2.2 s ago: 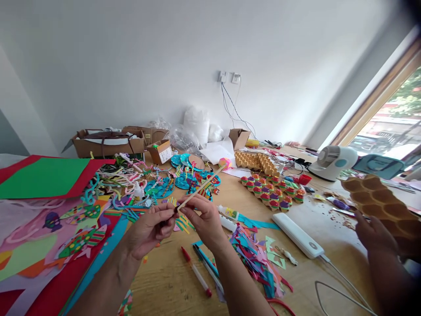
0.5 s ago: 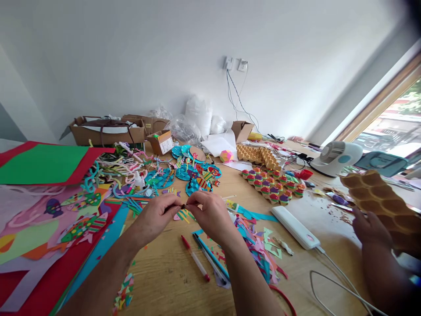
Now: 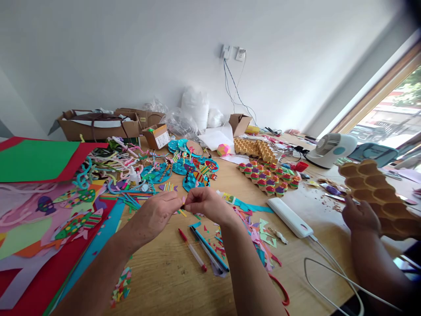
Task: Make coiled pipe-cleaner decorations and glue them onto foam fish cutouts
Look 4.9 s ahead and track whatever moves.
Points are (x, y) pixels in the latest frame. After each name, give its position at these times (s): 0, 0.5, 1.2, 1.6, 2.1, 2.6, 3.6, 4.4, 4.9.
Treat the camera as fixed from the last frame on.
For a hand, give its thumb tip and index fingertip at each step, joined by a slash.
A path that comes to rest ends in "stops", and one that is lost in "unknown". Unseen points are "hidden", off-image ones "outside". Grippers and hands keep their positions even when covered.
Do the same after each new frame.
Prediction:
thin wooden stick: hidden hidden (175, 211) (185, 255) (180, 280) stops
dark brown pipe cleaner: (177, 202) (176, 205) (167, 205) (153, 188) (169, 202) (172, 200) (183, 202) (201, 208) (199, 211)
left hand: (175, 204)/(179, 216) (171, 204)/(178, 211) (165, 205)/(174, 207) (148, 191)/(158, 187) (164, 203)/(169, 203) (164, 200)/(169, 196) (174, 197)/(173, 199) (169, 192)/(172, 186) (154, 186)/(156, 188)
right hand: (183, 209)/(188, 209) (178, 208)/(180, 213) (184, 209)/(182, 216) (189, 251)/(187, 257) (170, 211)/(174, 199) (174, 202)/(179, 204) (193, 207)/(197, 207) (212, 210)/(208, 210) (207, 212)/(202, 212)

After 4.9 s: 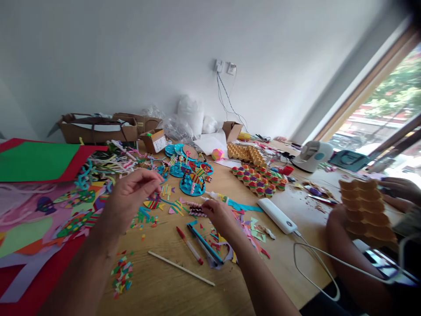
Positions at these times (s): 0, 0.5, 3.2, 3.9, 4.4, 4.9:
yellow pipe cleaner: hidden hidden (137, 153) (169, 208) (155, 198) (152, 208)
left hand: (161, 181)/(162, 183) (186, 209)/(192, 213) (137, 143)/(140, 151) (165, 186)/(165, 190) (147, 181)/(148, 183) (149, 182)/(150, 181)
right hand: (203, 209)/(199, 209) (165, 241)/(159, 248) (172, 232)/(166, 231) (172, 225)/(170, 229) (173, 219)/(171, 229) (172, 259)/(170, 259)

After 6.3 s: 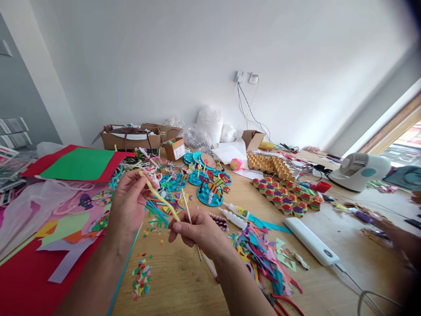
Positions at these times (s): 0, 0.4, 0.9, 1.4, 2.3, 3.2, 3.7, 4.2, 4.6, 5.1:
thin wooden stick: (191, 223) (196, 219) (196, 206) (195, 203) (197, 206) (204, 211) (214, 217) (218, 216) (221, 217) (220, 199)
yellow pipe cleaner: (160, 197) (155, 196) (180, 237) (175, 243) (169, 232) (170, 245) (174, 247) (205, 180) (207, 179) (186, 180)
left hand: (149, 179)/(147, 176) (139, 174)/(134, 174) (179, 197)/(180, 194) (180, 200)/(182, 197) (177, 199)/(185, 196) (177, 197)/(182, 194) (181, 198)/(185, 200) (187, 202)/(191, 203) (188, 206)/(193, 205) (178, 193)/(177, 192)
right hand: (172, 223)/(173, 233) (175, 217)/(178, 230) (194, 208)/(183, 203) (196, 205)/(186, 203) (194, 205)/(184, 205) (192, 205)/(184, 206) (191, 206)/(186, 196) (193, 202)/(189, 207) (196, 201)/(197, 210) (195, 208)/(191, 212)

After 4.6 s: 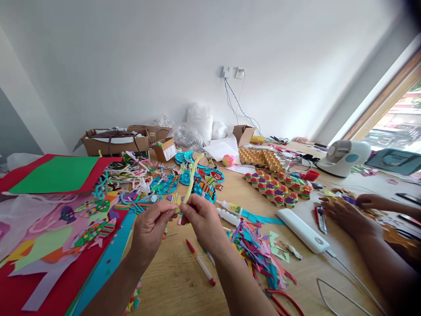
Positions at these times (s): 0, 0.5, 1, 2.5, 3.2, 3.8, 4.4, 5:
thin wooden stick: (205, 220) (204, 201) (224, 210) (202, 209) (203, 199) (203, 206) (199, 206) (196, 207)
yellow pipe cleaner: (191, 180) (169, 184) (173, 204) (182, 215) (172, 179) (169, 202) (173, 210) (164, 200)
left hand: (173, 211)/(178, 209) (160, 198)/(159, 197) (170, 205)/(167, 203) (167, 202)/(170, 203) (161, 196)/(159, 195) (165, 201)/(165, 201) (168, 209)/(171, 214) (162, 197)/(159, 199)
right hand: (181, 205)/(182, 215) (177, 214)/(173, 219) (178, 202)/(175, 206) (175, 207)/(172, 210) (175, 212)/(175, 224) (170, 206)/(168, 212) (184, 215)/(180, 220) (169, 204)/(170, 211)

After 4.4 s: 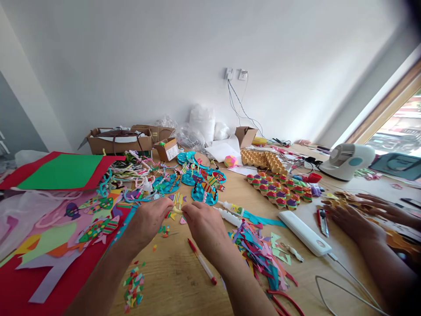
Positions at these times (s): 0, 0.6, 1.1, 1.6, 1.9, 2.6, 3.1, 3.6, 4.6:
thin wooden stick: (203, 206) (200, 206) (192, 208) (210, 242) (195, 199) (185, 213) (197, 235) (186, 199) (199, 213)
yellow pipe cleaner: (177, 209) (168, 199) (172, 204) (178, 215) (166, 197) (172, 207) (172, 215) (162, 195) (175, 206)
left hand: (172, 207)/(174, 212) (166, 195)/(164, 197) (166, 199)/(167, 203) (169, 206)/(170, 213) (159, 192)/(157, 193) (163, 199)/(163, 206) (163, 204)/(163, 210) (152, 188)/(149, 191) (174, 204)/(172, 202)
right hand: (188, 214)/(183, 219) (173, 203)/(174, 210) (180, 216)/(177, 215) (187, 217)/(191, 217) (170, 207)/(172, 208) (186, 219)/(171, 223) (188, 212)/(188, 214) (167, 210)/(167, 220) (181, 209)/(179, 211)

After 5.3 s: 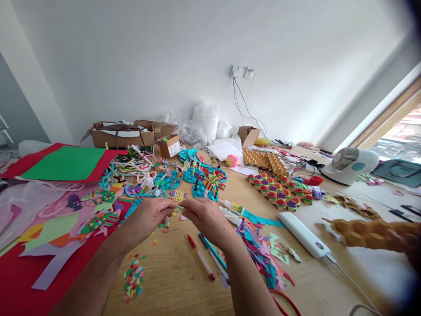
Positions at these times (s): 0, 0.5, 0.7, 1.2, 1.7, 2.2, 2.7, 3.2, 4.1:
thin wooden stick: hidden hidden hidden (179, 177) (196, 193) (202, 187) (204, 188) stops
yellow pipe cleaner: (178, 208) (181, 211) (182, 215) (157, 194) (180, 203) (179, 198) (178, 200) (177, 202) (182, 198)
left hand: (174, 209)/(180, 213) (178, 212)/(182, 218) (179, 217)/(180, 225) (156, 194)/(156, 197) (177, 205)/(176, 210) (175, 201)/(176, 205) (178, 214)/(180, 224) (176, 201)/(177, 204) (177, 200)/(180, 201)
right hand: (182, 212)/(176, 209) (183, 212)/(180, 212) (184, 214)/(182, 217) (209, 190)/(206, 193) (188, 199)/(181, 195) (186, 207)/(185, 211) (190, 209)/(191, 214) (193, 201)/(188, 201) (188, 203)/(187, 207)

